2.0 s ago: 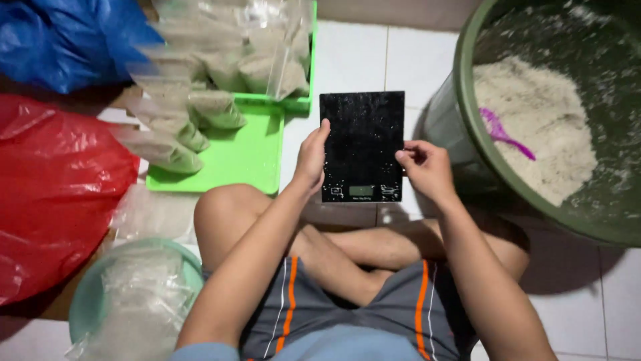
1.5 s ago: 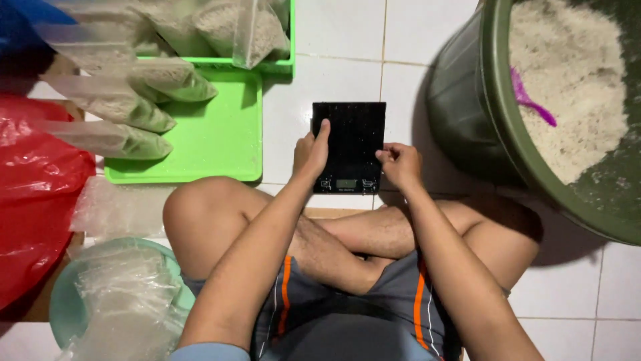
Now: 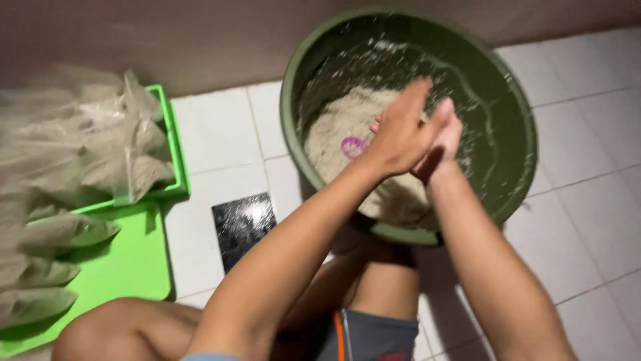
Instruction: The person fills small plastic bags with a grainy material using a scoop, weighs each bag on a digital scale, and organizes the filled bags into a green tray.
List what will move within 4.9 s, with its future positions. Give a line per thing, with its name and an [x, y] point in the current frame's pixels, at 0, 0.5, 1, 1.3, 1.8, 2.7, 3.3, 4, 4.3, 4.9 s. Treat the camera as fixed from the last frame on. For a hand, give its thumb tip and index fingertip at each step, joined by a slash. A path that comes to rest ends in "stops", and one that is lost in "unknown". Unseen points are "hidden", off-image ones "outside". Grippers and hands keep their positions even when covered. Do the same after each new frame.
black digital scale: [245, 230] [245, 230] [245, 230] [245, 230] [256, 214] [266, 216] [271, 213] [262, 221] [261, 200] [261, 200]
left hand: [444, 107]/[425, 79] [410, 54]/[410, 46] [211, 131]/[219, 127] [131, 200]/[149, 188] [219, 231]/[210, 222] [214, 231]/[206, 222] [213, 235]/[205, 227] [196, 237]/[192, 205] [121, 304]/[87, 282] outside
right hand: [448, 100]/[400, 99] [430, 107]/[418, 104] [435, 225]/[443, 223] [289, 211]/[282, 205] [285, 231]/[288, 209] [287, 230]/[256, 220] [282, 221]/[257, 218] [280, 226]/[261, 207] [290, 228]/[276, 204] [287, 289]/[275, 258]

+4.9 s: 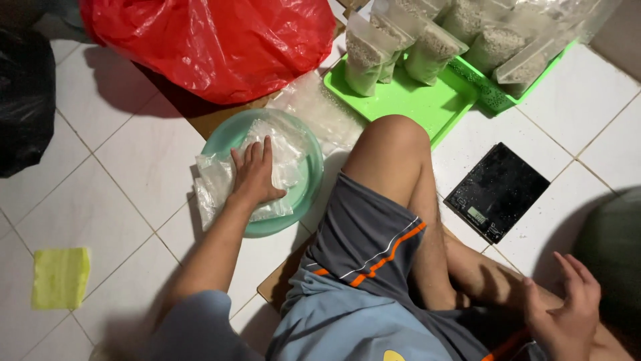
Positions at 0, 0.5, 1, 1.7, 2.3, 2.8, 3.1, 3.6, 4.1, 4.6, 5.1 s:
small clear zip bag: hidden hidden hidden [258, 192] [497, 257] [541, 271] [551, 272] [544, 301] [542, 284] outside outside
left hand: [282, 192]/[265, 136] [268, 183]/[251, 124] [276, 186]/[268, 141] [274, 229]/[262, 167] [490, 332]/[549, 220] [531, 342]/[610, 231] [554, 342]/[625, 222] [573, 359]/[639, 272] [560, 331]/[623, 256] outside outside
right hand: [528, 284]/[557, 257] [529, 293]/[562, 269] [505, 284]/[532, 255] [500, 283]/[526, 253] [451, 302]/[551, 222] [469, 289]/[534, 219] [488, 275]/[529, 217] [512, 256]/[519, 217] [508, 274]/[569, 222] outside outside

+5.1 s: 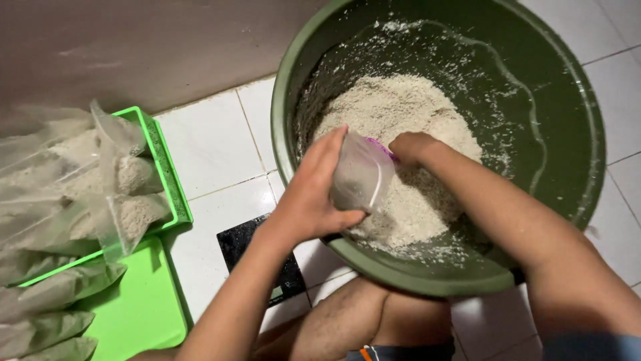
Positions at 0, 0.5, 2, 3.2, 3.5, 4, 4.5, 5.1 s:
purple plastic scoop: [381, 149] [378, 159] [460, 167] [382, 179] [409, 183] [450, 178] [426, 176] hidden
small clear zip bag: [361, 175] [360, 172] [365, 174] [362, 182] [360, 186] [364, 176] [370, 180] [365, 188]
left hand: [360, 223]/[345, 125] [361, 214]/[343, 126] [370, 209]/[336, 120] [367, 217]/[333, 123] [370, 219]/[330, 122] [369, 210]/[332, 112] [371, 211]/[338, 117] [365, 221]/[335, 123]
right hand: [408, 163]/[409, 169] [400, 170]/[392, 171] [502, 191]/[490, 187] [395, 177]/[390, 175] [423, 186]/[420, 183] [487, 191]/[476, 172] [477, 183]/[474, 190] [492, 123]/[500, 134]

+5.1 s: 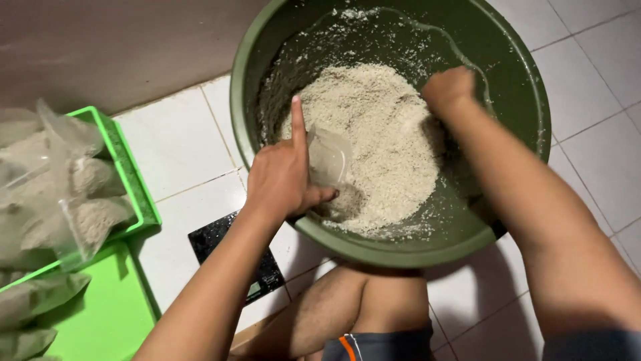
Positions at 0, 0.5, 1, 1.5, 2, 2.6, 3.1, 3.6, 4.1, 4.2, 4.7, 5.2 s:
purple plastic scoop: hidden hidden [365, 128] [380, 150] [400, 176] [386, 185] [414, 154] [375, 183] [407, 176] [415, 172] [373, 183] [406, 145]
right hand: [448, 96]/[455, 106] [427, 92]/[434, 91] [359, 139]/[390, 133] [369, 148]/[377, 161] [410, 170]/[409, 165] [405, 164]/[403, 168] [461, 152]/[466, 140] [389, 179]/[388, 177] [425, 170]/[424, 168] [437, 165]/[436, 161] [397, 171]/[393, 173] [444, 141]/[446, 129]

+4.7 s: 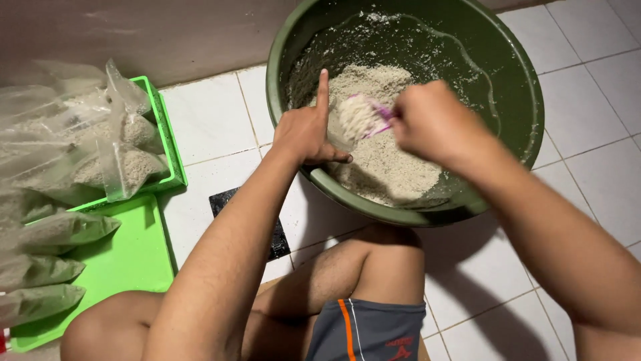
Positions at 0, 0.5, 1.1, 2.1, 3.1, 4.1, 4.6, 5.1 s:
purple plastic scoop: [381, 116] [411, 110] [382, 165] [393, 122] [384, 173] stops
small clear zip bag: [340, 125] [344, 125] [342, 124] [339, 134] [347, 134] [401, 110] [399, 124] [255, 165]
left hand: [347, 156]/[323, 73] [345, 156]/[323, 73] [340, 152]/[321, 72] [350, 164]/[325, 78] [322, 130]/[329, 90] [375, 99]/[367, 67] [366, 108]/[357, 75] [177, 170]/[107, 118]
right hand: [401, 129]/[397, 132] [443, 117]/[445, 108] [392, 160]/[392, 161] [417, 130]/[409, 123] [349, 169]/[361, 164] [443, 108]/[437, 106] [452, 125]/[450, 123] [334, 132]/[328, 130]

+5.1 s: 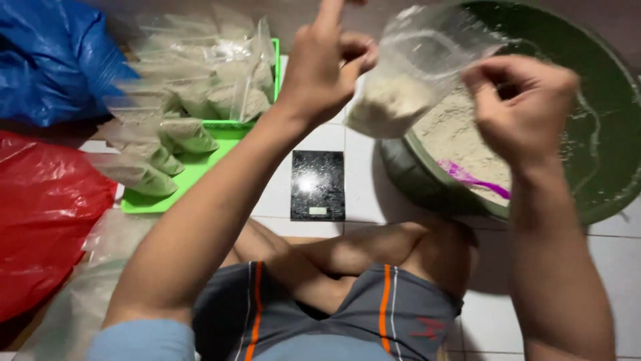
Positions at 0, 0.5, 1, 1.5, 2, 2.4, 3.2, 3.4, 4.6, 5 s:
small clear zip bag: [413, 75] [316, 166] [317, 171] [320, 181] [321, 183] [309, 187] [311, 180] [316, 175] [304, 143] [307, 145]
left hand: [364, 62]/[362, 7] [293, 169]/[290, 146] [291, 177]/[294, 158] [288, 184]/[292, 167] [289, 190]/[291, 172] [281, 193]/[282, 177] [287, 185]/[293, 173] [292, 178]/[296, 173] [285, 140]/[288, 143] [286, 144]/[292, 146]
right hand: [472, 72]/[470, 67] [345, 166]/[342, 164] [340, 173]/[338, 164] [347, 186]/[343, 171] [348, 184]/[345, 175] [446, 140]/[444, 123] [462, 148]/[465, 136] [435, 147]/[433, 124] [342, 213]/[352, 192] [340, 194]/[351, 178]

